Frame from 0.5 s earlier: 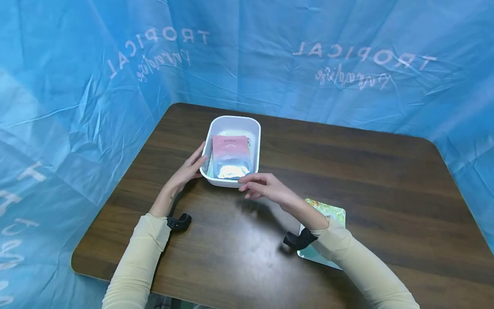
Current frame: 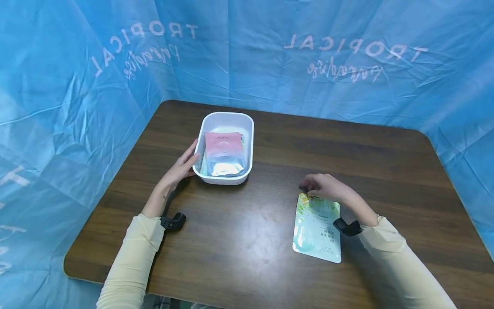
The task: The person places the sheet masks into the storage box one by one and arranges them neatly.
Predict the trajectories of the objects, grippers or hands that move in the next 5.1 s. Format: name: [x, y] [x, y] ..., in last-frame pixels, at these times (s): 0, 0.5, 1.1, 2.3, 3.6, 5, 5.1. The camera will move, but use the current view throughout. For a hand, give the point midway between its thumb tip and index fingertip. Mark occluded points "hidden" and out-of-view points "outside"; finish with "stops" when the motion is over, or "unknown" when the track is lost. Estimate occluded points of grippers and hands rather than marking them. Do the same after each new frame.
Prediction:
green floral sheet mask packet: [317, 227] [316, 227] [313, 181] [234, 143] [229, 158] stops
right hand: [303, 191] [309, 201] [337, 170] [255, 149] [251, 165] [340, 147] [332, 155]

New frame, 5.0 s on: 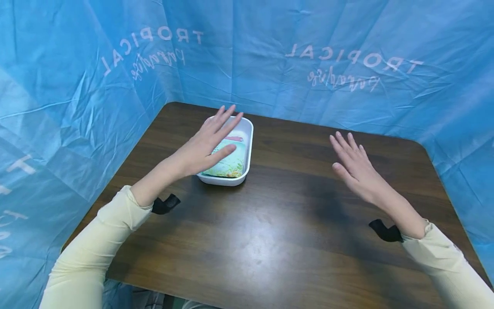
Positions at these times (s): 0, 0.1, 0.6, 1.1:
left hand: [238, 131] [253, 144] [269, 223] unknown
right hand: [334, 151] [326, 158] [307, 221] unknown

